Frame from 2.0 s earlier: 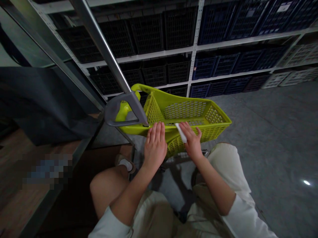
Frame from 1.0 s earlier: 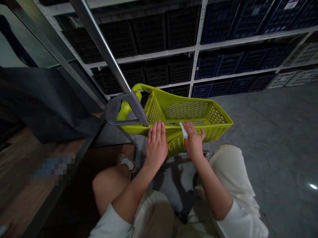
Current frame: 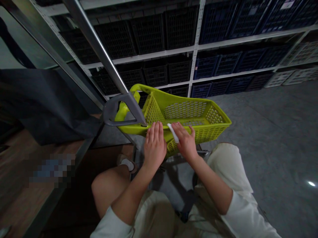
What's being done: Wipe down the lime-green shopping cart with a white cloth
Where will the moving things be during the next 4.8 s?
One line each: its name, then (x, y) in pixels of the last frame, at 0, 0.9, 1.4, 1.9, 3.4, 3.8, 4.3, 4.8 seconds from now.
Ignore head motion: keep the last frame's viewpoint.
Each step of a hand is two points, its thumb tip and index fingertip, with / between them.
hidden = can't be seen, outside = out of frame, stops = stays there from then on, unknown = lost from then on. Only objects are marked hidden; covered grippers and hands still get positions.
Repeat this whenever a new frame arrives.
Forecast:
white cloth: (173, 133) (190, 132) (169, 132) (171, 131) (168, 132) (191, 132) (168, 132) (174, 131)
right hand: (180, 139)/(171, 124) (194, 138)/(187, 124) (176, 137)/(166, 124) (179, 136)/(170, 124) (176, 137)/(166, 124) (196, 138)/(189, 124) (175, 137)/(165, 124) (180, 136)/(172, 123)

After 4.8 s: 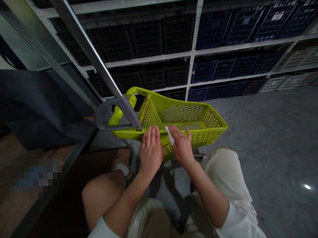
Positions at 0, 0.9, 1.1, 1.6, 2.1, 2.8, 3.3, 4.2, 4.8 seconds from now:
white cloth: (170, 136) (165, 138) (185, 136) (168, 138) (167, 137) (170, 136) (190, 136) (163, 137) (177, 136)
right hand: (177, 141)/(168, 128) (171, 142)/(161, 129) (190, 143)/(182, 128) (176, 143)/(166, 129) (176, 143)/(166, 129) (178, 143)/(169, 128) (193, 143)/(188, 128) (171, 144)/(163, 129) (182, 143)/(175, 128)

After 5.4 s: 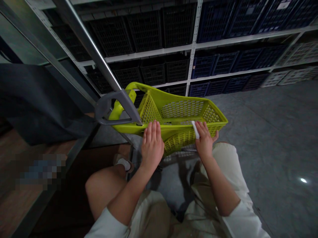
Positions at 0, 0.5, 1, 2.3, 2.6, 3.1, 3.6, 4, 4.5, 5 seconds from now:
white cloth: (195, 130) (168, 133) (161, 132) (186, 131) (163, 134) (186, 131) (181, 132) (164, 132) (190, 131) (170, 131)
right hand: (198, 136)/(193, 122) (176, 139)/(166, 124) (171, 137)/(161, 123) (190, 138)/(183, 123) (169, 139)/(158, 124) (189, 137)/(182, 123) (188, 140)/(179, 124) (172, 137)/(162, 124) (195, 138)/(188, 123) (177, 137)/(167, 124)

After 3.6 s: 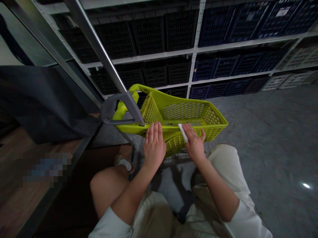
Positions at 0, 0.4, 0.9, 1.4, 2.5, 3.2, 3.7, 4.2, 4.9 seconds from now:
lime-green shopping cart: (168, 118) (169, 118) (169, 118) (169, 117) (169, 118) (170, 118) (169, 118) (165, 119) (157, 117)
white cloth: (183, 133) (167, 133) (192, 132) (173, 132) (193, 132) (192, 132) (170, 133) (186, 133) (185, 134)
left hand: (162, 139)/(160, 123) (162, 139)/(160, 124) (163, 139)/(160, 123) (163, 139)/(160, 123) (163, 140)/(161, 123) (164, 140)/(161, 123) (162, 139)/(159, 123) (158, 137)/(154, 121) (169, 140)/(170, 126)
right hand: (190, 141)/(182, 125) (174, 138)/(165, 125) (197, 139)/(190, 125) (179, 138)/(170, 125) (198, 138)/(192, 124) (197, 139)/(189, 125) (177, 139)/(168, 125) (192, 139)/(184, 125) (194, 140)/(186, 128)

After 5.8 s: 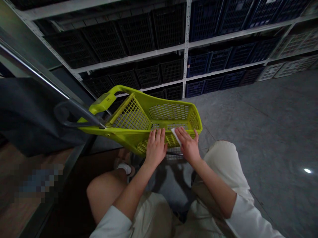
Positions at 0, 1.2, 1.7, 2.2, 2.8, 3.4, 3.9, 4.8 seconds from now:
white cloth: (176, 137) (193, 133) (178, 136) (173, 135) (198, 135) (175, 136) (180, 135) (172, 136)
right hand: (185, 142)/(175, 130) (196, 139)/(190, 126) (186, 142)/(176, 129) (181, 140)/(172, 128) (202, 141)/(195, 128) (182, 141)/(173, 129) (185, 141)/(178, 127) (179, 141)/(171, 128)

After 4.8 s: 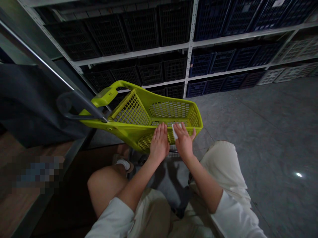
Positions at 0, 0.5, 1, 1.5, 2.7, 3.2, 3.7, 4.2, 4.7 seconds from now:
white cloth: (174, 133) (195, 133) (169, 135) (199, 135) (182, 132) (187, 133) (181, 132) (191, 133) (173, 132)
right hand: (181, 139)/(173, 125) (199, 141)/(192, 126) (177, 139)/(168, 126) (203, 142)/(197, 127) (186, 138)/(179, 125) (194, 140)/(186, 126) (185, 138)/(178, 125) (197, 139)/(189, 125) (179, 138)/(172, 125)

